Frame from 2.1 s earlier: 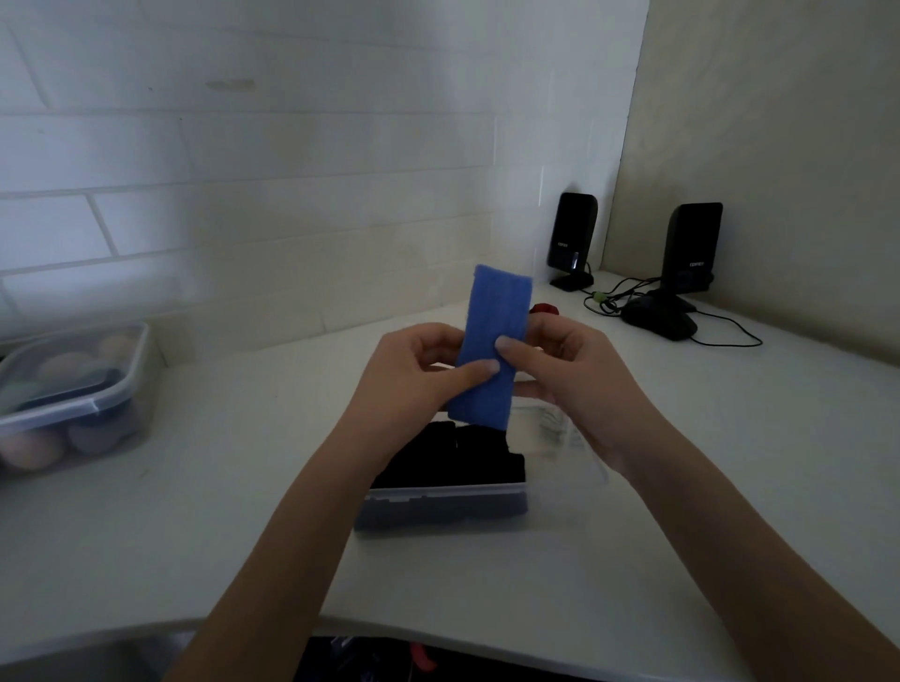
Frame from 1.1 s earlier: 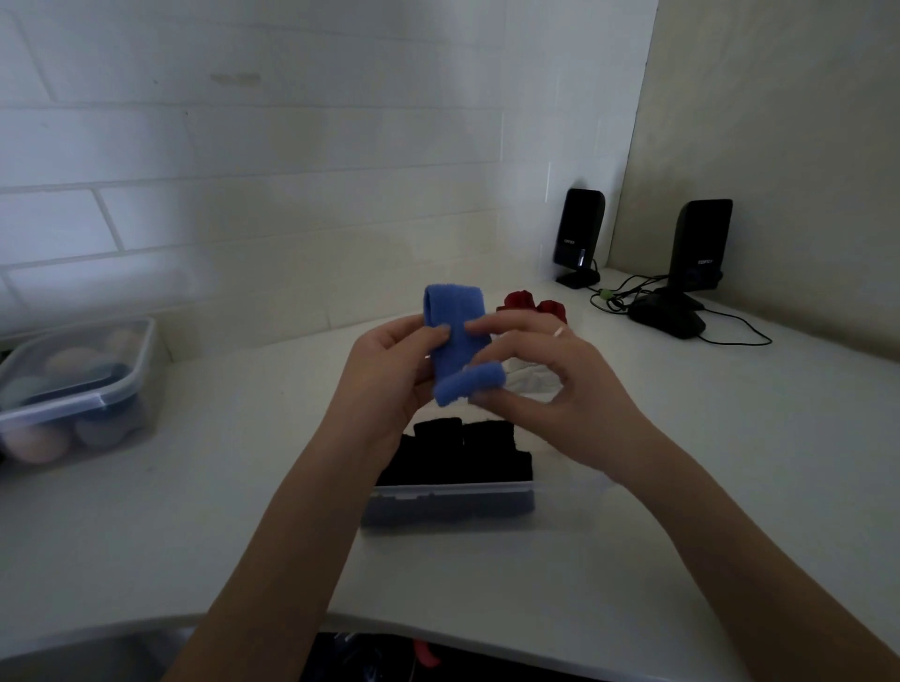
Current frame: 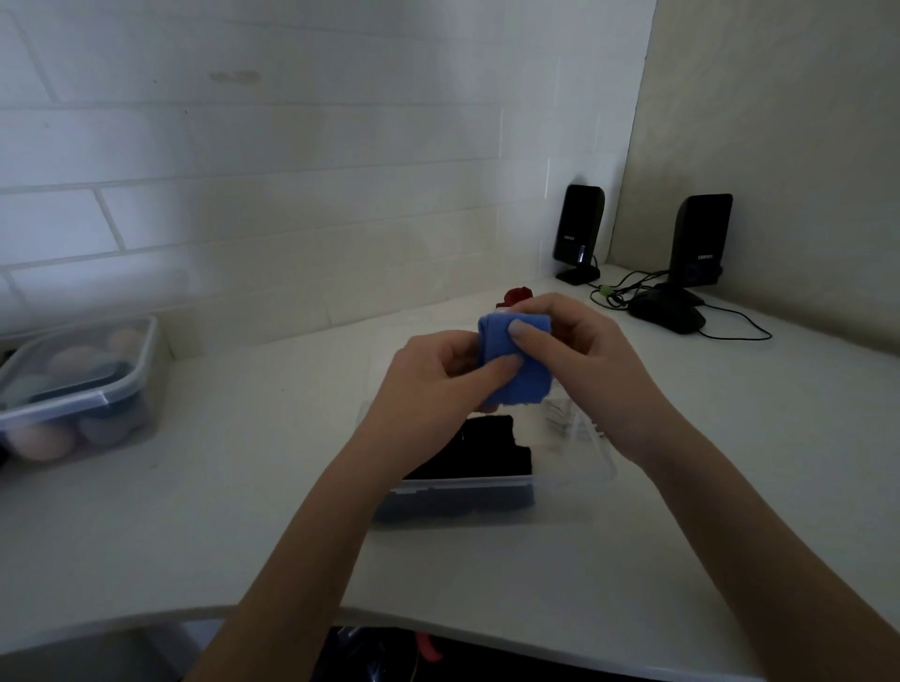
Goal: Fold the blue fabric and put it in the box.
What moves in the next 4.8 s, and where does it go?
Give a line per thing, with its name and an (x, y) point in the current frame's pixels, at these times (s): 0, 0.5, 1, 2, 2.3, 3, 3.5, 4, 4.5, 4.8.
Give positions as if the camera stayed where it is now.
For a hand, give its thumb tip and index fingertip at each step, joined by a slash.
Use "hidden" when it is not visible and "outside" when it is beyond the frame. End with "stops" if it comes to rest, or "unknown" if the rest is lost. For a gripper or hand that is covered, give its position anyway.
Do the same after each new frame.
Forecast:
blue fabric band: (516, 359) (560, 424) (559, 470) (554, 471) (559, 469) (558, 476) (548, 475) (551, 472) stops
left hand: (519, 353)/(522, 347) (503, 443)/(514, 438) (477, 436)/(517, 446) (476, 444)/(512, 450) (481, 454)/(523, 444) (494, 441)/(512, 449) (517, 463)/(521, 455) (510, 463)/(515, 455) (500, 437)/(509, 427) (416, 339)/(429, 335)
right hand: (509, 325)/(497, 317) (541, 386)/(554, 391) (543, 434)/(515, 422) (526, 443)/(503, 463) (540, 428)/(505, 457) (528, 448)/(523, 439) (533, 461)/(539, 452) (540, 432)/(520, 440) (542, 409)/(517, 414) (598, 291)/(574, 270)

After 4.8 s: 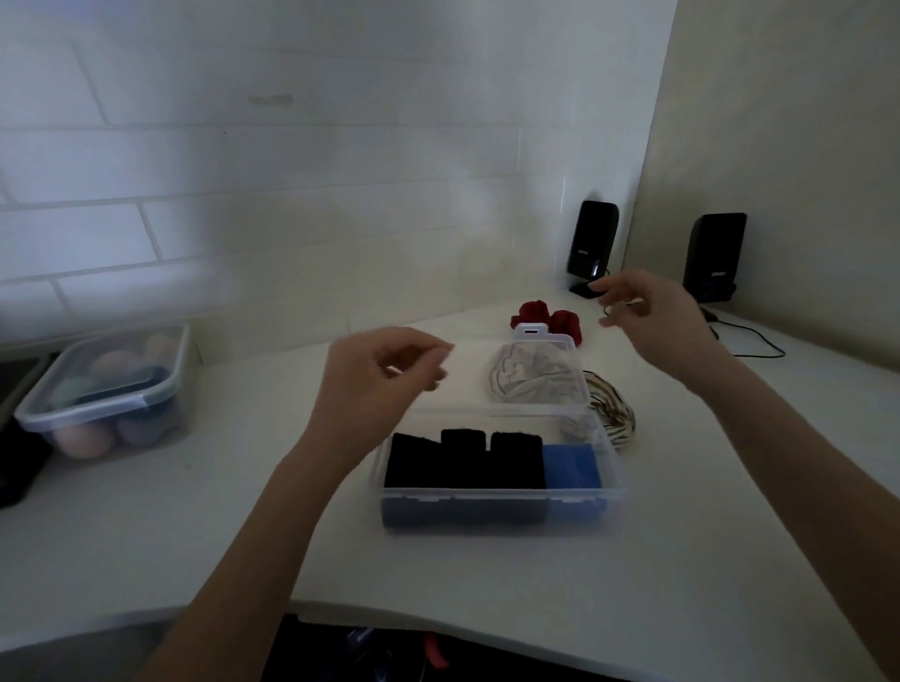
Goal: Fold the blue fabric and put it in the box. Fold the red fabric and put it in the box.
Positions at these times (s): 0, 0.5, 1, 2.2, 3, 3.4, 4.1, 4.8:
red fabric scrunchie: (547, 319) (547, 321) (597, 314) (500, 401) (440, 400) (439, 430) (450, 445) (453, 461)
left hand: (441, 352)/(454, 350) (402, 362)/(415, 368) (409, 369)/(419, 374) (519, 416)/(514, 360) (444, 398)/(443, 361) (431, 441)/(448, 377) (439, 456)/(449, 421) (446, 465)/(438, 426)
right hand: (614, 308)/(590, 287) (552, 354)/(554, 343) (634, 280)/(626, 277) (514, 401)/(510, 373) (448, 394)/(450, 363) (451, 403)/(457, 371) (470, 439)/(463, 418) (449, 511)/(440, 448)

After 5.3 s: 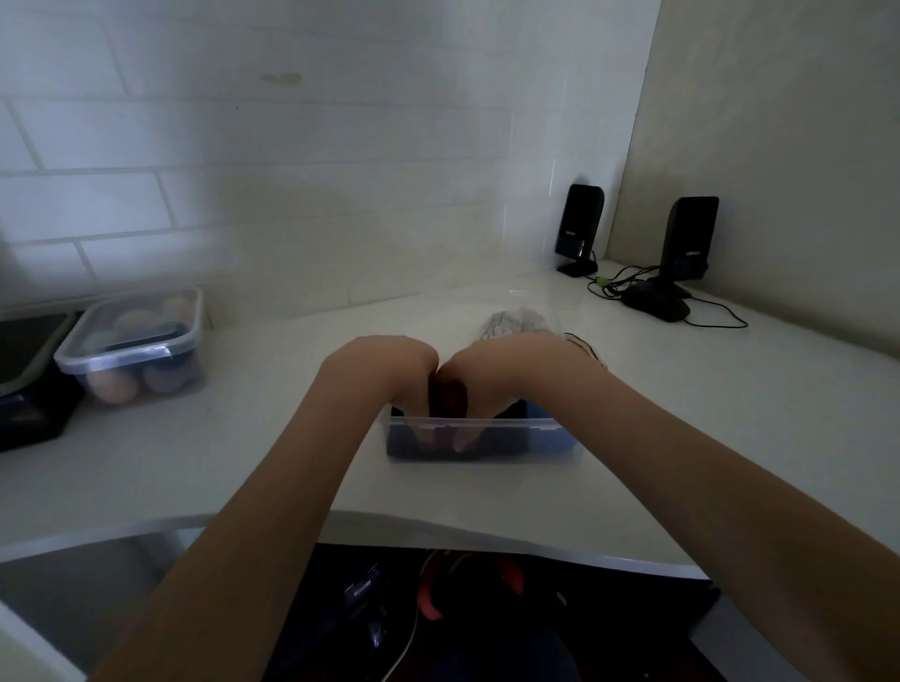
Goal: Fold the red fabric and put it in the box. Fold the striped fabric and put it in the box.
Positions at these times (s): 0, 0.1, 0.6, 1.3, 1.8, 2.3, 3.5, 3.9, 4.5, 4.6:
striped fabric headband: (532, 328) (532, 328) (532, 328) (532, 328) (532, 328) (562, 357) (530, 355) (560, 389) (551, 427) (534, 423)
left hand: (437, 427)/(425, 395) (436, 425)/(426, 396) (441, 432)/(426, 399) (439, 419)/(424, 401) (383, 357)/(437, 357) (424, 355)/(461, 365) (404, 250)/(454, 225) (555, 340)/(492, 229) (495, 369)/(494, 346) (487, 360)/(497, 344)
right hand: (446, 449)/(438, 408) (445, 449)/(439, 408) (456, 404)/(448, 373) (453, 426)/(439, 389) (577, 338)/(557, 336) (577, 392)/(576, 376) (571, 286)/(573, 328) (539, 303)/(541, 337) (503, 328)/(479, 353) (494, 334)/(473, 357)

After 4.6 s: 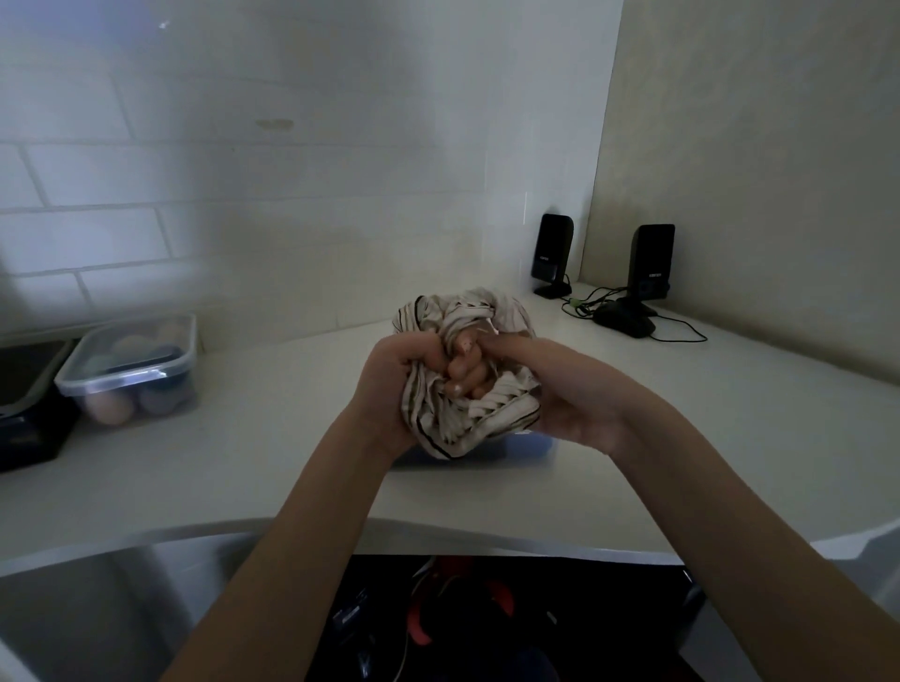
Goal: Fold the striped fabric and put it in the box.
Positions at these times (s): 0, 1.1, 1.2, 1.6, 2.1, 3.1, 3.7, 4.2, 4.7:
striped fabric headband: (467, 377) (487, 387) (486, 392) (480, 392) (488, 401) (484, 405) (482, 413) (488, 418) (492, 416)
left hand: (459, 366)/(468, 352) (461, 385)/(458, 378) (460, 391)/(455, 384) (461, 387)/(466, 377) (467, 409)/(479, 387) (450, 416)/(477, 387) (455, 441)/(471, 403) (445, 444)/(466, 398) (448, 447)/(465, 399)
right hand: (469, 346)/(450, 367) (520, 364)/(534, 369) (514, 378)/(525, 383) (525, 391)/(495, 370) (532, 410)/(521, 408) (515, 404)/(507, 392) (506, 425)/(483, 397) (528, 420)/(483, 395) (544, 418)/(508, 390)

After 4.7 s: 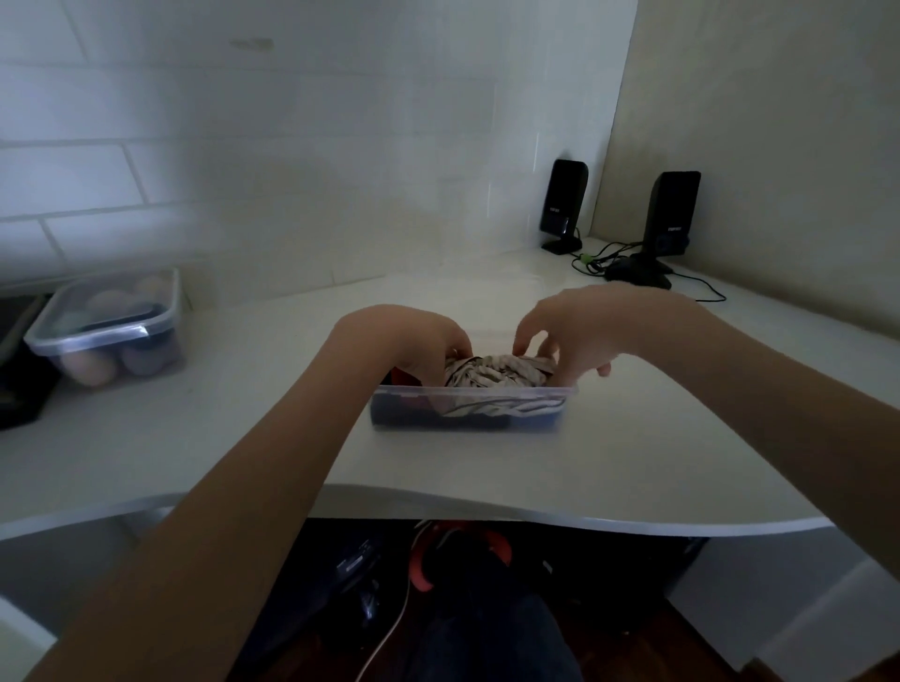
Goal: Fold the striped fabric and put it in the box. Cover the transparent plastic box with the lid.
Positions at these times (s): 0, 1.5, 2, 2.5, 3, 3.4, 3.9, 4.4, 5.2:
transparent plastic box with hinged lid: (471, 391) (483, 389) (476, 380) (474, 388) (473, 382) (474, 385) (471, 385) (467, 377) (297, 314)
left hand: (452, 412)/(469, 362) (391, 324)/(408, 348) (391, 318)/(398, 306) (375, 319)/(398, 308) (376, 323)/(388, 341) (402, 373)/(423, 346) (433, 392)/(430, 360) (429, 386)/(424, 348) (268, 334)/(276, 321)
right hand: (555, 383)/(516, 353) (529, 336)/(547, 306) (569, 277)/(539, 306) (580, 283)/(548, 310) (528, 337)/(521, 324) (542, 321)/(527, 329) (535, 339)/(517, 335) (512, 385)/(508, 343) (344, 320)/(304, 290)

